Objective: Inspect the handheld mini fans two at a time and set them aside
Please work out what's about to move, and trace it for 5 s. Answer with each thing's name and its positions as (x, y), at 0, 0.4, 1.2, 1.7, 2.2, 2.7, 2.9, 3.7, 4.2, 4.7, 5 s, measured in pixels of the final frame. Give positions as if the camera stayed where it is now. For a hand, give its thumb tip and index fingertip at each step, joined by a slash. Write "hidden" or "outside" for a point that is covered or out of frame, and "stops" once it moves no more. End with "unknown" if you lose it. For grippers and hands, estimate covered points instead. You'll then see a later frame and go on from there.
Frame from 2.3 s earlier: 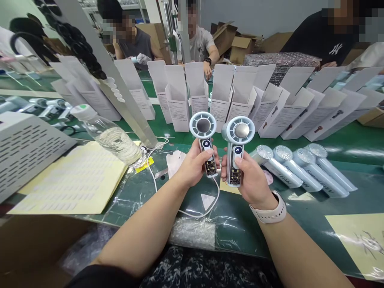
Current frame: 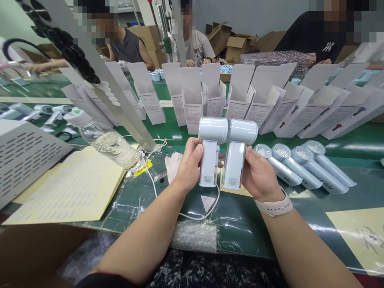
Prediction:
light blue handheld mini fan: (211, 149) (203, 149) (216, 146) (215, 147) (201, 168) (174, 149) (145, 142) (158, 151) (180, 141) (193, 176) (151, 151)
light blue handheld mini fan: (238, 150) (242, 153) (247, 149) (244, 150) (231, 166) (232, 156) (278, 216) (253, 152) (240, 148) (225, 177) (233, 187)
left hand: (205, 143)/(204, 146) (197, 143)/(211, 153) (214, 167)/(221, 140) (211, 168)/(222, 143) (211, 172)/(213, 158) (187, 158)/(191, 154) (165, 152)/(170, 147) (192, 160)/(186, 149) (200, 153)/(193, 145) (205, 169)/(206, 162) (160, 165)/(176, 163)
right hand: (245, 144)/(233, 147) (248, 144)/(237, 156) (256, 142)/(245, 136) (249, 143)/(240, 140) (216, 177)/(222, 151) (227, 172)/(237, 148) (257, 187)/(255, 167) (228, 160)/(229, 154) (217, 163)/(220, 148) (210, 177)/(205, 165) unknown

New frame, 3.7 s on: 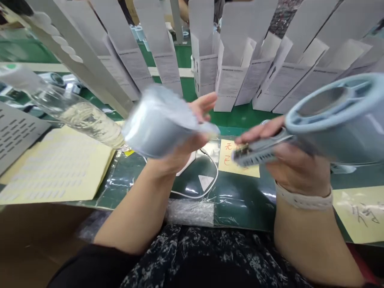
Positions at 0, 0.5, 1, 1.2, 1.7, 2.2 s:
light blue handheld mini fan: (166, 125) (191, 112) (208, 157) (159, 125) (30, 222) (167, 208)
light blue handheld mini fan: (321, 128) (278, 122) (253, 160) (273, 174) hidden (200, 213)
left hand: (218, 139)/(204, 124) (218, 130)/(206, 118) (224, 149)/(224, 141) (178, 146)/(191, 142) (150, 200)/(123, 179) (136, 191)/(182, 201)
right hand: (272, 139)/(267, 130) (241, 142)/(245, 124) (233, 159)/(226, 145) unknown

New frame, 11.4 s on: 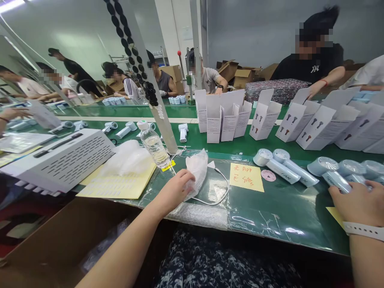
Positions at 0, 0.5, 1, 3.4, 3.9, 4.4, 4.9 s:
light blue handheld mini fan: (331, 174) (340, 171) (227, 195) (209, 182) (289, 94) (267, 101) (270, 103)
clear bubble wrap bag: (196, 170) (195, 180) (202, 173) (221, 184) (300, 99) (278, 105) (277, 106)
left hand: (191, 186)/(194, 185) (199, 186)/(200, 191) (216, 189)/(218, 185) (279, 215)/(294, 217) (210, 198)/(218, 194) (212, 200)/(218, 193) (212, 201)/(219, 194)
right hand: (335, 183)/(341, 180) (340, 181)/(347, 176) (238, 206)/(236, 195) unknown

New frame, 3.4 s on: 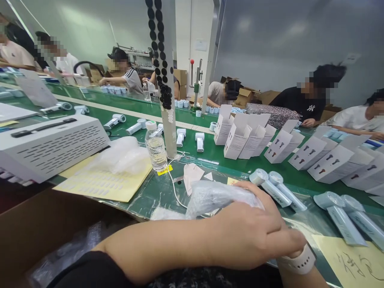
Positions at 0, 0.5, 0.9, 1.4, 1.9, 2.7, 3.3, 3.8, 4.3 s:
light blue handheld mini fan: (219, 198) (296, 128) (273, 128) (274, 129) (272, 129) (270, 130) (269, 136) hidden hidden
clear bubble wrap bag: (217, 198) (296, 129) (274, 129) (273, 130) (272, 130) (270, 131) (282, 137) stops
left hand: (285, 242)/(296, 245) (207, 212)/(215, 208) (208, 214)/(214, 208) (207, 215)/(214, 208) (206, 215)/(214, 210) (205, 217)/(213, 213) (206, 212)/(212, 211) (207, 209)/(208, 214) (115, 153)/(123, 143)

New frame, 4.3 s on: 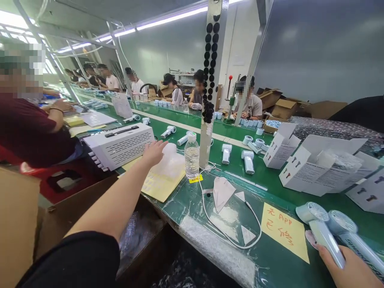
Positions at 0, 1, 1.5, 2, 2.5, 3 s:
light blue handheld mini fan: (323, 226) (318, 225) (317, 221) (319, 224) (271, 237) (260, 229)
clear bubble wrap bag: (170, 157) (238, 201) (240, 205) (243, 212) (232, 229) (238, 231)
left hand: (160, 153)/(166, 146) (235, 220)/(240, 220) (250, 214)/(248, 221) (248, 218)/(249, 222) (251, 220)/(251, 220) (255, 210)/(272, 210)

